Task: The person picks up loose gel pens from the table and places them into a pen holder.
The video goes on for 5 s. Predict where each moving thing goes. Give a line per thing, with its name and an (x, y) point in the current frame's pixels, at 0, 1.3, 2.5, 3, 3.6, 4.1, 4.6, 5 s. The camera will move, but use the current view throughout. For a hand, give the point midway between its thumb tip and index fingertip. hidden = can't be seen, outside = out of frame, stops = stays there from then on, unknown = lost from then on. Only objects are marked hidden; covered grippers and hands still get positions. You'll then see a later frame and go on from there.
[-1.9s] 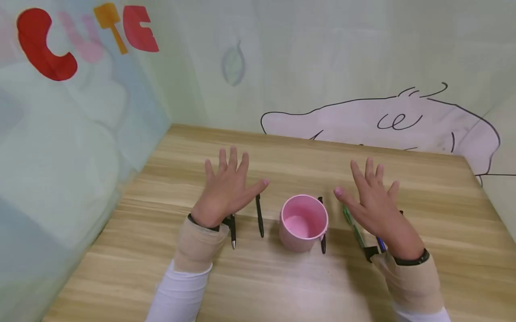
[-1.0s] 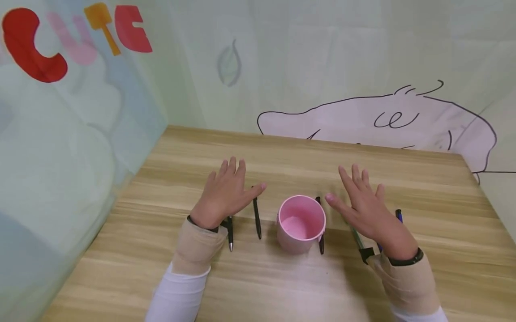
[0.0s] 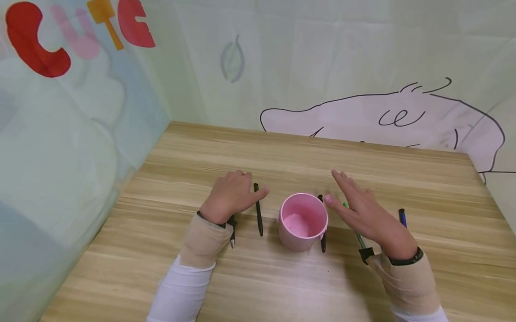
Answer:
slim black gel pen: (259, 210) (259, 210) (259, 209) (257, 207) (260, 202) (262, 191) (265, 187) (267, 184)
left hand: (248, 190) (249, 202) (245, 203) (245, 203) (248, 197) (249, 189) (251, 185) (253, 183)
right hand: (318, 184) (305, 194) (294, 212) (291, 219) stops

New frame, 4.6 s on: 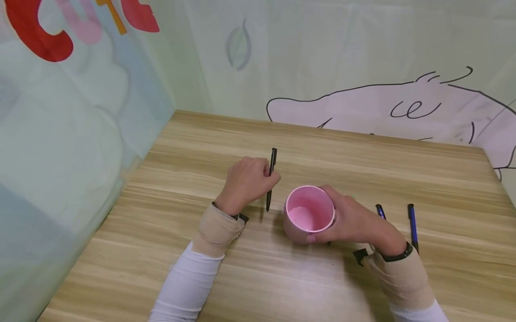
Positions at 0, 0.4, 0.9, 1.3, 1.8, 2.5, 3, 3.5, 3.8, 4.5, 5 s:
slim black gel pen: (271, 180) (273, 176) (275, 173) (278, 170) (280, 168) (283, 167) (286, 166) (288, 167) (290, 168) (292, 176) (294, 188)
left hand: (256, 178) (258, 176) (263, 172) (264, 169) (267, 168) (270, 167) (273, 168) (275, 168) (277, 170) (277, 175) (278, 177)

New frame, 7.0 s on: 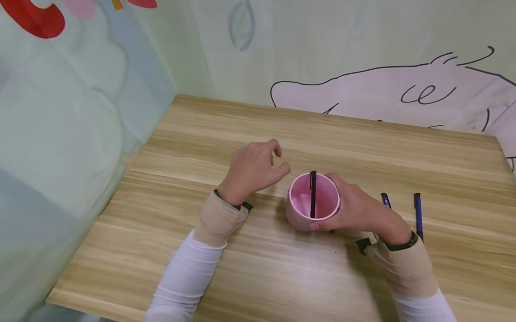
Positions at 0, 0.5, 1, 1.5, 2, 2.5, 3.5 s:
left hand: (271, 161) (267, 162) (263, 163) (256, 169) (252, 170) (246, 169) (236, 175)

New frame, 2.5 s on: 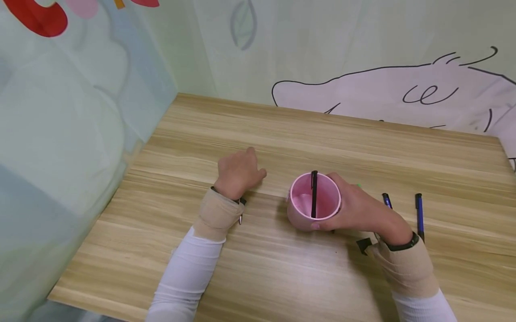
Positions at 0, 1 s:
left hand: (247, 169) (237, 175)

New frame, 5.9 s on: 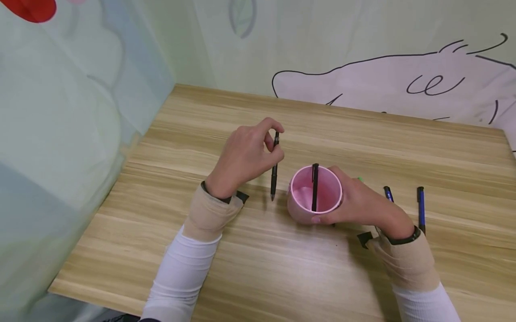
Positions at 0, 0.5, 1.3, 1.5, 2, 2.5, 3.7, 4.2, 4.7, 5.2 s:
black gel pen with silver tip: (275, 166) (279, 164) (280, 158) (279, 157) (282, 155) (285, 153) (292, 157) (297, 162) (302, 168) (301, 171)
left hand: (268, 141) (270, 138) (267, 129) (267, 128) (267, 125) (270, 126) (280, 133) (286, 141) (289, 148) (291, 150)

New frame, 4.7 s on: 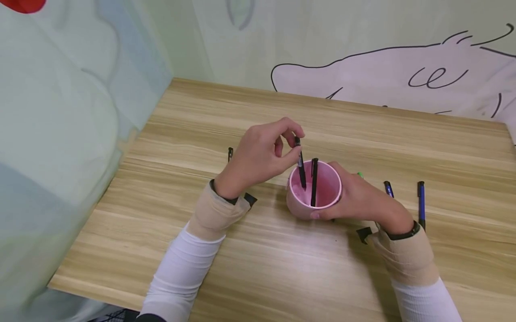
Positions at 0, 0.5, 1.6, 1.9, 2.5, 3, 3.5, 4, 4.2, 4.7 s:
black gel pen with silver tip: (301, 164) (301, 167) (304, 181) stops
left hand: (288, 143) (290, 146) (293, 161) (297, 161) (294, 158) (289, 156) (285, 155) (280, 153) (277, 153) (274, 152)

